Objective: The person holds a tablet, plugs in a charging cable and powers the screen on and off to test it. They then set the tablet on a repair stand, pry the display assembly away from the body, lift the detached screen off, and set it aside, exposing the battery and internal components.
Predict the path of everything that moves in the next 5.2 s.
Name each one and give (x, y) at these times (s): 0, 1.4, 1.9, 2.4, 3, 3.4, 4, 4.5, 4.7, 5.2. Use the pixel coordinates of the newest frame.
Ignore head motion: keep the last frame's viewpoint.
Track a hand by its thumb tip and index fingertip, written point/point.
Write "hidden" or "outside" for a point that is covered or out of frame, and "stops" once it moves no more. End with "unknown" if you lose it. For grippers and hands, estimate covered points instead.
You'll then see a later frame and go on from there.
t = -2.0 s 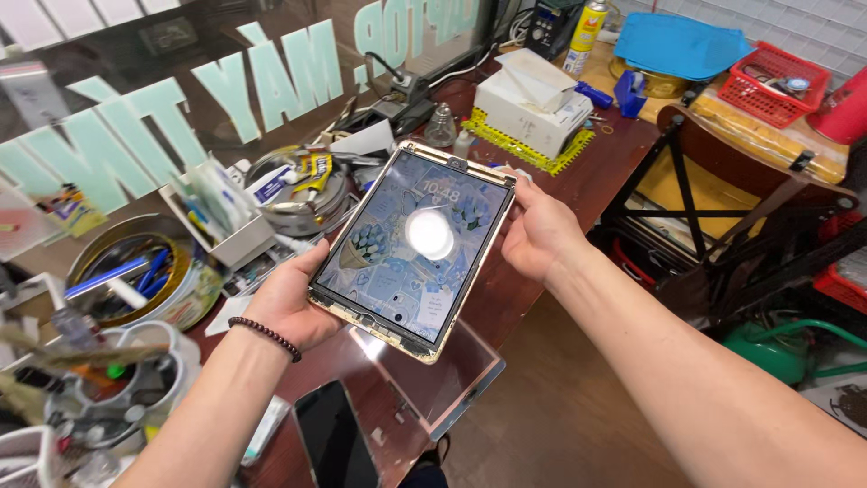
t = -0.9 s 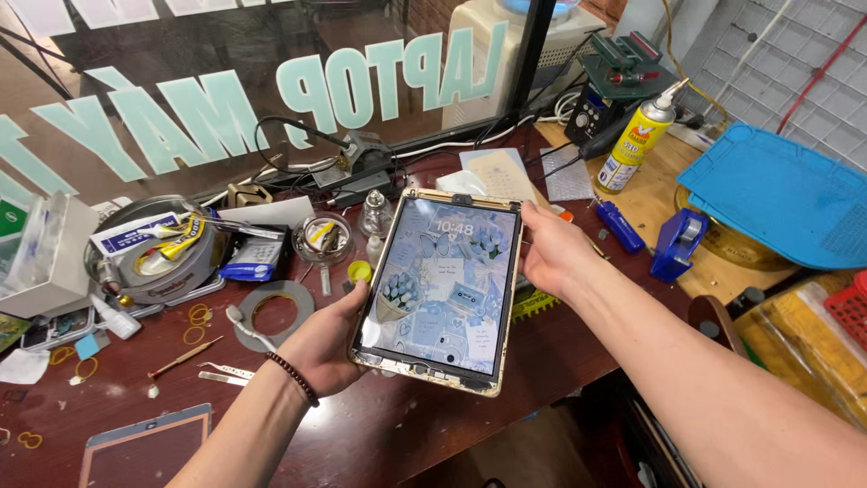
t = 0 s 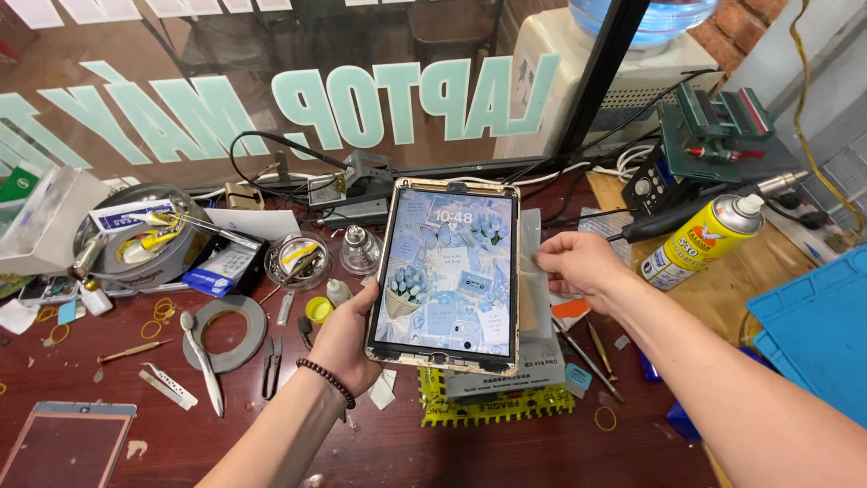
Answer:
gold tablet body: (446, 275) (483, 274) (483, 277) (484, 277) (481, 275) (483, 274) (490, 274) stops
black tablet display panel: (446, 274) (483, 272) (483, 276) (485, 275) stops
left hand: (373, 281)/(409, 281) (408, 270)/(431, 265) (407, 271)/(426, 265) (413, 291)/(412, 315) (438, 320)/(433, 327) (432, 319)/(444, 337) (433, 319)/(440, 340) (432, 318)/(441, 340) (432, 320)/(440, 339) (437, 323)/(442, 327)
right hand: (532, 256)/(535, 256) (517, 345)/(476, 292) (514, 347)/(483, 310) (515, 341)/(488, 311) (516, 342)/(492, 309) (519, 343)/(508, 278) (546, 342)/(547, 248) (549, 339)/(556, 263) (549, 340)/(557, 265) (548, 340)/(558, 274)

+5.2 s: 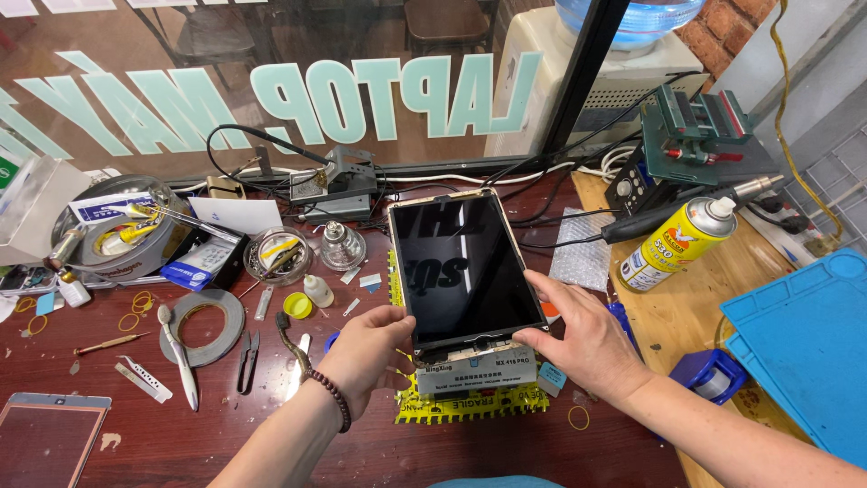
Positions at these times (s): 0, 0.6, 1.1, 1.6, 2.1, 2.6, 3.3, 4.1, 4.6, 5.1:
gold tablet body: (463, 274) (463, 274) (463, 275) (466, 274) (464, 274) (464, 275) (463, 275) (458, 283) (462, 247) (440, 235)
black tablet display panel: (463, 270) (463, 270) (464, 273) (466, 270) (464, 270) (464, 272) (463, 272) (459, 282) (463, 247) (441, 234)
left hand: (411, 320)/(416, 324) (409, 322)/(415, 317) (410, 324)/(406, 304) (417, 328)/(406, 305) (415, 321)/(410, 306) (414, 325)/(411, 305) (407, 311)/(409, 305) (392, 198)/(397, 208) (358, 157)/(403, 203) (314, 210)/(398, 219)
right hand: (519, 339)/(531, 273) (521, 340)/(532, 279) (523, 340)/(535, 280) (523, 340)/(538, 276) (527, 338)/(537, 274) (527, 339)/(538, 282) (526, 339)/(533, 287) (541, 342)/(536, 309) (584, 246)/(562, 238) (516, 154)/(500, 178)

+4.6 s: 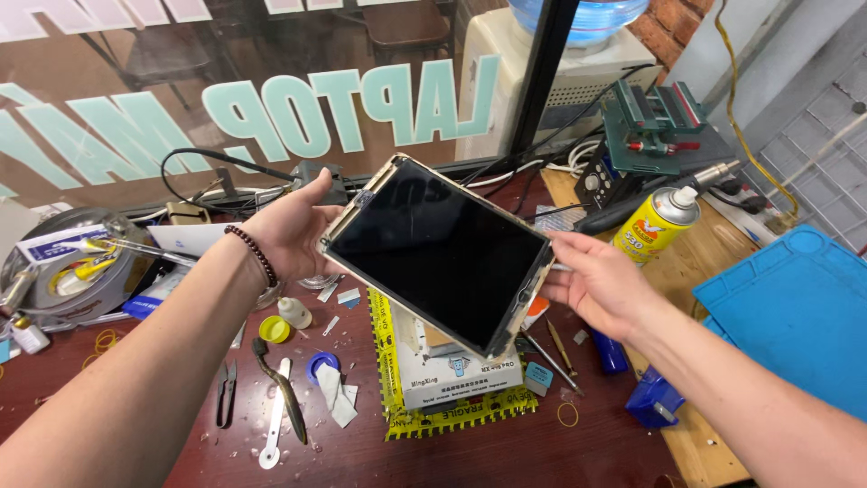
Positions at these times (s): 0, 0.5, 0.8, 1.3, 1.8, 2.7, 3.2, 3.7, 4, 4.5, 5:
gold tablet body: (436, 253) (414, 243) (400, 248) (332, 231) (336, 232) (439, 254) (441, 264) (443, 269) stops
black tablet display panel: (438, 253) (415, 242) (400, 246) (332, 231) (336, 230) (439, 251) (441, 263) (443, 266) (439, 267) (441, 251) (438, 200)
translucent plastic sheet: (431, 339) (431, 339) (431, 339) (431, 339) (433, 280) hidden hidden hidden hidden hidden hidden
left hand: (322, 170)/(373, 214) (280, 229)/(369, 230) (269, 258)/(357, 239) (194, 266)/(286, 234) (199, 272)/(286, 226) (315, 268)/(379, 270) (392, 301)/(367, 281) (416, 346)/(384, 278) (415, 347)/(387, 277) (388, 306)/(369, 257) (393, 221)/(369, 210)
right hand: (557, 243)/(535, 237) (484, 156)/(470, 180) (442, 139)/(422, 162) (483, 226)/(480, 242) (474, 251)/(471, 255) (501, 223)/(482, 222) (485, 259)/(490, 208) (489, 331)/(457, 257) (487, 324)/(443, 289) (495, 297)/(469, 250) (504, 215)/(528, 133)

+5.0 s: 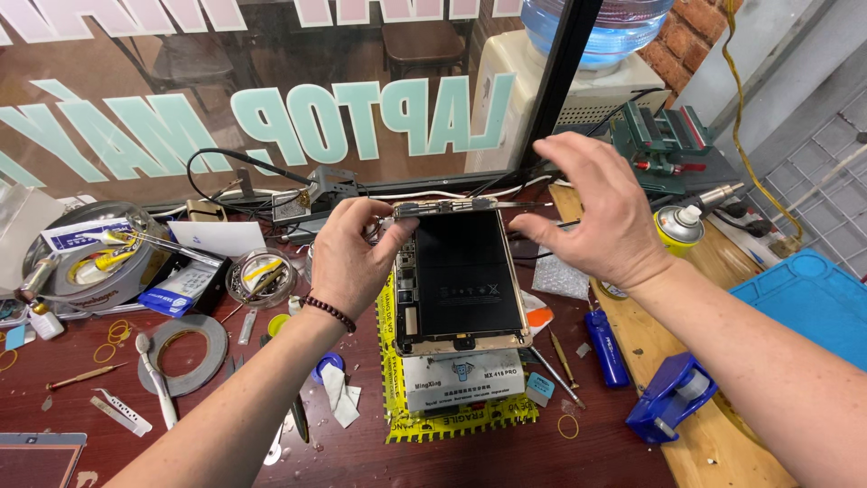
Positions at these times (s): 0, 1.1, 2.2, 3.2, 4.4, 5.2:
black tablet display panel: (454, 207) (462, 220) (456, 195) (456, 189) (458, 180) (462, 179)
left hand: (410, 225)/(388, 214) (416, 236)/(391, 206) (408, 196)/(384, 171) (403, 186)/(386, 161) (402, 179)/(392, 165) (404, 179)/(395, 168)
right hand: (518, 223)/(544, 146) (522, 228)/(536, 209) (524, 184)/(531, 175) (453, 244)/(452, 240) (408, 239)/(416, 233) (416, 234)/(418, 244)

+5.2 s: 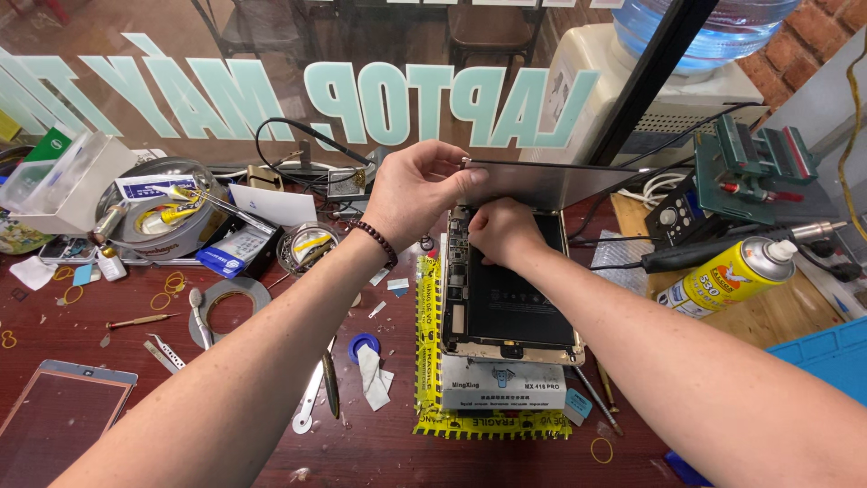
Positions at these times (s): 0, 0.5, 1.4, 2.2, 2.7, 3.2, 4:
black tablet display panel: (542, 184) (539, 185) (542, 183) (542, 181) (541, 182) (541, 180) (539, 226)
left hand: (479, 177)/(469, 163) (478, 177)/(466, 164) (481, 174)/(470, 162) (481, 170)/(471, 160) (481, 172)/(471, 162) (479, 168)/(474, 162) (481, 254)/(476, 220)
right hand: (474, 233)/(474, 243) (468, 234)/(476, 239) (470, 231)/(473, 235) (465, 228)/(471, 230) (471, 237)/(471, 236) (473, 235)/(475, 233) (610, 218)/(580, 218)

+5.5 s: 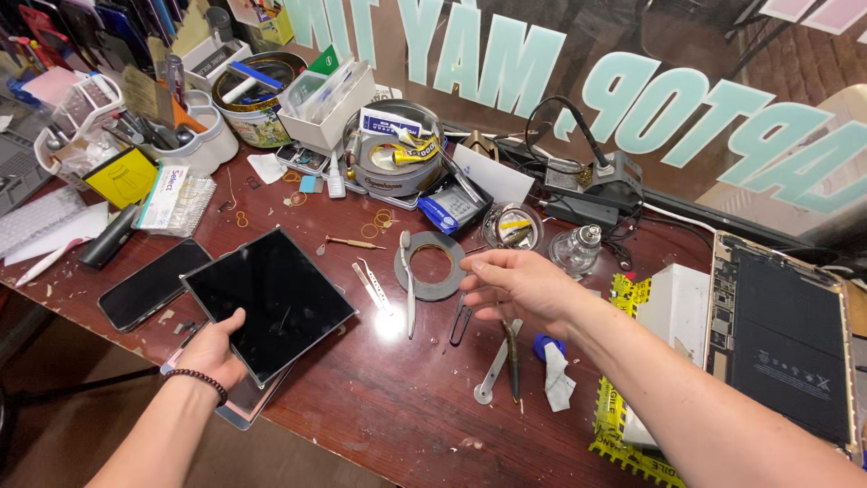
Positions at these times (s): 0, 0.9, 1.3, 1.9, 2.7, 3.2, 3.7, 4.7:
gold tablet body: (783, 350) (783, 350) (783, 350) (760, 353) (744, 365) (759, 359) (802, 299) (745, 345)
black tablet display panel: (270, 302) (281, 303) (284, 315) stops
left hand: (242, 309)/(257, 305) (305, 266)/(283, 274) (602, 304)/(600, 301) (689, 337)/(686, 342) (679, 283)/(675, 282) (722, 232)/(712, 253) (657, 211)/(688, 227) (671, 325)/(710, 338)
right hand: (476, 264)/(461, 267) (561, 217)/(512, 238) (853, 319)/(839, 318) (846, 363)/(829, 359) (858, 366)/(833, 363) outside/(846, 350) outside outside/(849, 296)

